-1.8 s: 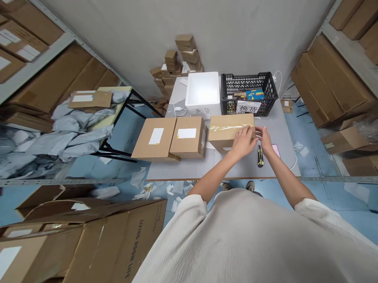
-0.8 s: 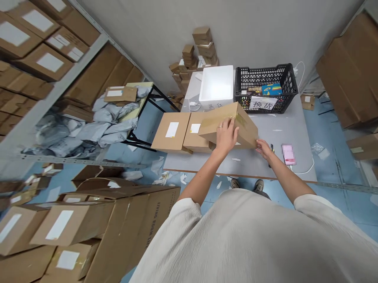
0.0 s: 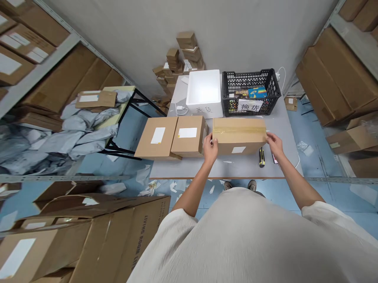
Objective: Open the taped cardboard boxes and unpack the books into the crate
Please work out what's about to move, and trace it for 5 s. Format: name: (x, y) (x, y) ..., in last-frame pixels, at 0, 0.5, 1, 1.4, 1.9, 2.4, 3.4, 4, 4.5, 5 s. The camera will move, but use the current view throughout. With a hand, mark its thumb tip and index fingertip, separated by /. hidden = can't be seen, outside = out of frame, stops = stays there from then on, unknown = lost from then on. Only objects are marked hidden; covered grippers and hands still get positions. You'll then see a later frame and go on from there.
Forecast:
black and yellow utility knife: (262, 157) (262, 157) (262, 157) (262, 157) (262, 155) (272, 146) (226, 140) stops
left hand: (216, 137)/(214, 133) (224, 145)/(225, 137) (243, 146)/(245, 139) (242, 146)/(243, 140) (242, 147)/(242, 140) (240, 147)/(243, 142) (223, 152)/(227, 144) stops
right hand: (265, 137)/(265, 134) (266, 140)/(266, 138) (273, 153)/(272, 151) (263, 163)/(264, 160) (258, 160)/(261, 156) (268, 150)/(270, 151) (233, 140)/(231, 139) stops

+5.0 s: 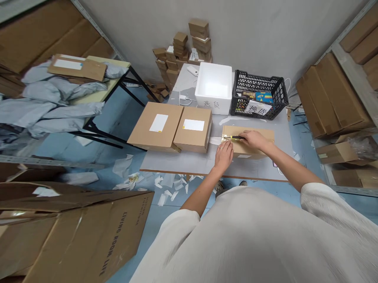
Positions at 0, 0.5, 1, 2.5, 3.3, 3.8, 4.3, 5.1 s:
black and yellow utility knife: (238, 138) (240, 137) (239, 138) (243, 137) (244, 136) (238, 136) (241, 137) (252, 139)
right hand: (241, 139)/(239, 138) (244, 140)/(242, 139) (242, 140)/(240, 138) (246, 139)/(244, 139) (247, 138)/(245, 137) (241, 139)/(241, 138) (244, 139)/(244, 139) (254, 140)/(254, 140)

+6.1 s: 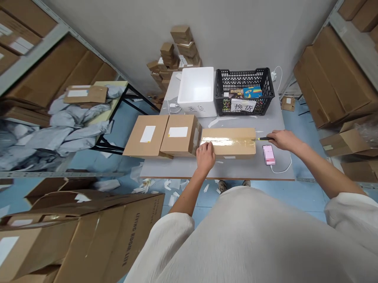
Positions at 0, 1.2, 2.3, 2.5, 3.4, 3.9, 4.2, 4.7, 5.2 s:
black and yellow utility knife: (265, 138) (268, 138) (267, 142) (266, 144) (263, 144) (262, 136) (240, 129) (241, 131) (242, 140)
left hand: (211, 152)/(212, 142) (244, 154)/(245, 142) (244, 142)/(246, 132) (243, 141)/(245, 128) (245, 140)/(243, 130) (239, 142)/(240, 131) (229, 153)/(228, 142) (221, 147)/(220, 140) (221, 139)/(225, 135)
right hand: (269, 140)/(267, 139) (268, 141)/(267, 143) (269, 143)/(265, 143) (268, 146)/(262, 142) (265, 148)/(261, 141) (263, 141)/(260, 134) (241, 134)/(239, 129) (242, 136)/(243, 133) (243, 145)/(244, 142)

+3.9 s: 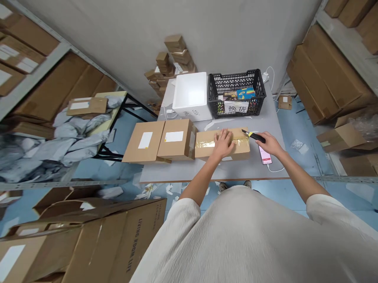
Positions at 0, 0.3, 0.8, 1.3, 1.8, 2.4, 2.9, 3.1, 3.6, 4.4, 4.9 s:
black and yellow utility knife: (255, 136) (232, 130) (234, 132) (236, 141) (243, 130) (247, 132) (254, 137) (258, 141) (254, 138) (258, 139) (257, 145)
left hand: (232, 143)/(233, 132) (223, 154)/(222, 144) (216, 149)/(214, 142) (215, 141)/(218, 137) (237, 151)/(233, 134) (222, 153)/(231, 135) (238, 156)/(240, 141) (237, 156)/(240, 142) (236, 156)/(239, 143) (233, 139)/(237, 131) (234, 140)/(238, 134)
right hand: (256, 141)/(253, 134) (234, 135)/(232, 130) (235, 136)/(236, 133) (236, 146)/(238, 142) (242, 134)/(243, 133) (246, 135)/(248, 135) (253, 139)/(256, 143) (256, 144)/(259, 144) (254, 140)/(254, 140) (259, 141)/(260, 145) (258, 148)/(254, 143)

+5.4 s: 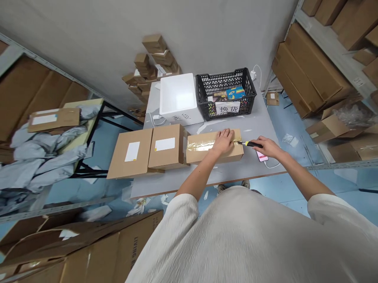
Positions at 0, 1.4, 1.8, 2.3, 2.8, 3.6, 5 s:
long taped cardboard box: (214, 146) (214, 146) (214, 146) (217, 150) (219, 149) (229, 156) (225, 145)
black and yellow utility knife: (252, 144) (252, 138) (257, 134) (246, 138) (242, 138) (253, 131) (248, 144)
left hand: (232, 142)/(233, 131) (235, 139)/(234, 132) (235, 140)/(233, 132) (216, 153)/(213, 141) (207, 162)/(198, 146) (210, 150)/(208, 143) (209, 159)/(206, 149)
right hand: (253, 147)/(249, 141) (253, 141)/(250, 136) (258, 137)/(255, 131) (245, 143)/(244, 137) (241, 143)/(242, 138) (250, 135)/(252, 132) (246, 149)/(249, 146)

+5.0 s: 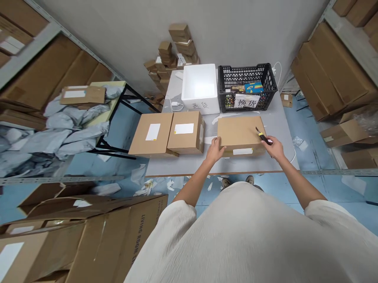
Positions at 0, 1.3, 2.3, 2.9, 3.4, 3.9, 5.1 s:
long taped cardboard box: (241, 136) (243, 131) (241, 124) stops
black and yellow utility knife: (263, 138) (259, 124) (236, 117) (230, 119) (230, 119) (236, 119) (258, 120)
left hand: (224, 147)/(221, 138) (228, 137)/(231, 130) (230, 133)/(234, 127) (232, 135)/(234, 129) (232, 135)/(234, 129) (231, 135)/(233, 130) (229, 132)/(231, 129)
right hand: (262, 141)/(264, 139) (257, 128)/(258, 125) (236, 117)/(236, 121) (230, 121)/(231, 122) (231, 120)/(232, 122) (236, 120)/(237, 123) (259, 121)/(258, 123)

